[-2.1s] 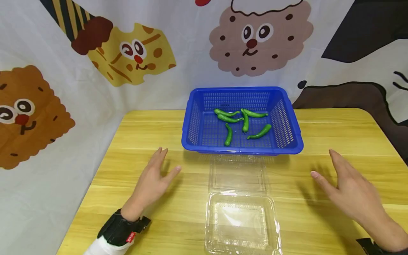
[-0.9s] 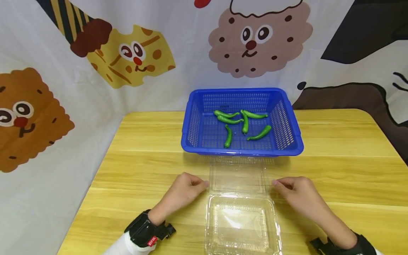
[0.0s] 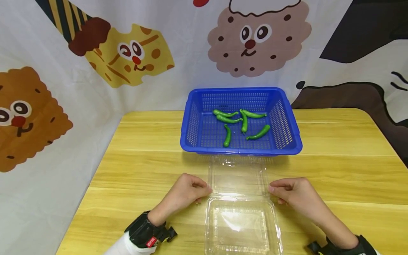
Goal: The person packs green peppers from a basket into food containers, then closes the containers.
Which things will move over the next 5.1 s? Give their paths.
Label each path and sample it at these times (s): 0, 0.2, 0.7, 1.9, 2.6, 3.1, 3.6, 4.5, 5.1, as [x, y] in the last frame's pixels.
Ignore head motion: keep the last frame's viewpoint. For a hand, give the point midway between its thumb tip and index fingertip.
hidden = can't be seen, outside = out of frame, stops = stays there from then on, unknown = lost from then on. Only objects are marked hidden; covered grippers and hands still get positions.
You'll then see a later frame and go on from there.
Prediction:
clear plastic clamshell container: [240, 205] [240, 206] [239, 207] [233, 209] [224, 197] [220, 192] [215, 189] [211, 187] [211, 187]
left hand: [212, 192] [212, 193] [210, 196] [204, 194] [197, 186] [192, 182] [188, 180] stops
right hand: [271, 189] [271, 188] [270, 192] [267, 197] [255, 183] [249, 176] [247, 175] [263, 126] [262, 113]

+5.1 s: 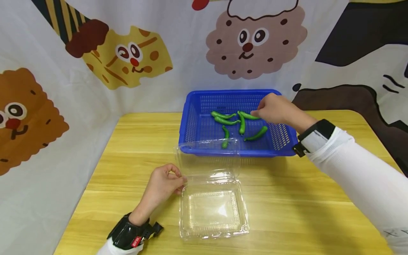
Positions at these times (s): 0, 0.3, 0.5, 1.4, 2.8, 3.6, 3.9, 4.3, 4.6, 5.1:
green pepper: [243, 124] [243, 124] [243, 124] [239, 126] [249, 99] [244, 116] [235, 133] [217, 167] [206, 187] [204, 199]
right hand: [260, 115] [252, 107] [245, 111] [242, 128] [247, 101] [243, 122] [233, 138] [214, 170] [204, 191] [208, 201]

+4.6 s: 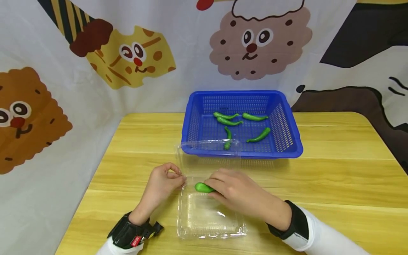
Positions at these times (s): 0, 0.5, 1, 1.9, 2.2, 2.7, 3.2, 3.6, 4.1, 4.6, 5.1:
green pepper: [208, 188] [206, 200] [207, 200] [207, 199] [214, 198] stops
right hand: [206, 192] [210, 202] [212, 202] [209, 203] [206, 198] [226, 139] [246, 89] [255, 78] [256, 104] [260, 123] [262, 132]

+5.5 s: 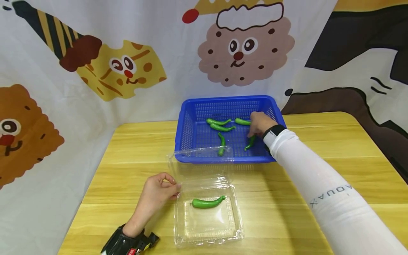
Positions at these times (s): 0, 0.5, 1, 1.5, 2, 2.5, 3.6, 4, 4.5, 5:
green pepper: [252, 140] [252, 132] [252, 115] [250, 104] [240, 103] [226, 134] [201, 210] stops
right hand: [253, 132] [251, 125] [251, 110] [245, 98] [237, 103] [222, 134] [201, 215] stops

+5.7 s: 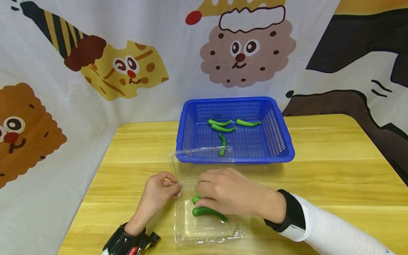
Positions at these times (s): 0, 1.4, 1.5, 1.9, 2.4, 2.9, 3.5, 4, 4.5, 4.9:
green pepper: [248, 124] [248, 124] [248, 124] [244, 124] [244, 119] [241, 105] [238, 101] [238, 103] [224, 145] [205, 187]
right hand: [199, 203] [230, 109] [233, 114] [245, 127] [244, 124] [240, 110] [234, 105] [235, 105] [223, 148] [203, 191]

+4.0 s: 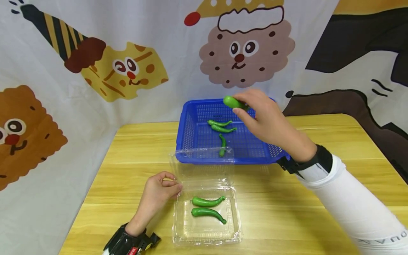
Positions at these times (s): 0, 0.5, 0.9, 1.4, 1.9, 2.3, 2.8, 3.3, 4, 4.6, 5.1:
green pepper: [236, 104] [222, 146] [204, 188] [200, 215] [200, 221] [200, 222] [202, 225] [206, 222] stops
right hand: [234, 106] [221, 149] [202, 192] [200, 219] [203, 227] [204, 231] [202, 228] [201, 206] [208, 130] [209, 105] [218, 123]

